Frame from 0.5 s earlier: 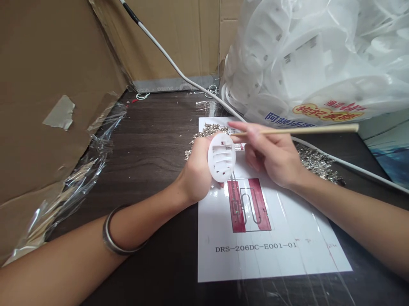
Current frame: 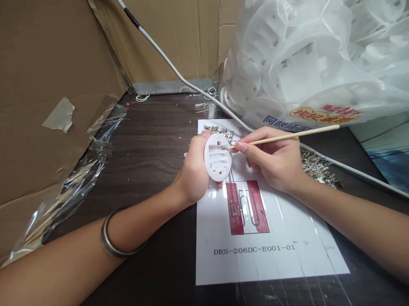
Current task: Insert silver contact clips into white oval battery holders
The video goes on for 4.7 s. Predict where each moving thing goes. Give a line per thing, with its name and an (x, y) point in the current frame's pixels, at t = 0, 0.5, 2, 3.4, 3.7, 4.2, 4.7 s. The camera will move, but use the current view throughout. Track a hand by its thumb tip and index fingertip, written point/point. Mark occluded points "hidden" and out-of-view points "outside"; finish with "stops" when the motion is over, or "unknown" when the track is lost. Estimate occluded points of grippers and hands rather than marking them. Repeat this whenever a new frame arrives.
wooden chopstick: (284, 137) (276, 136) (273, 133) (273, 132) (273, 132) (274, 134) (283, 134)
left hand: (213, 124)/(226, 161) (209, 114)/(229, 162) (216, 130)/(220, 159) (215, 134)/(221, 160) (214, 134)/(219, 157) (213, 135)/(225, 162) (217, 136)/(232, 147)
right hand: (230, 145)/(239, 150) (227, 145)/(231, 150) (219, 146)/(228, 153) (222, 141)/(230, 151) (222, 141)/(232, 152) (224, 141)/(230, 152) (228, 138)/(233, 149)

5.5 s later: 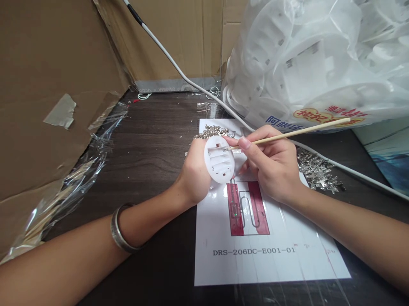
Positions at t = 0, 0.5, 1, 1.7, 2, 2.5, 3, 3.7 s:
wooden chopstick: (289, 134) (285, 134) (280, 133) (279, 134) (277, 134) (276, 131) stops
left hand: (220, 140)/(234, 147) (218, 141)/(225, 145) unknown
right hand: (234, 138)/(241, 150) (228, 138)/(233, 150) (226, 139)/(232, 153) (221, 146)/(231, 157) (218, 147)/(233, 157) (218, 147)/(236, 154) (217, 144)/(235, 151) (219, 142)/(235, 152)

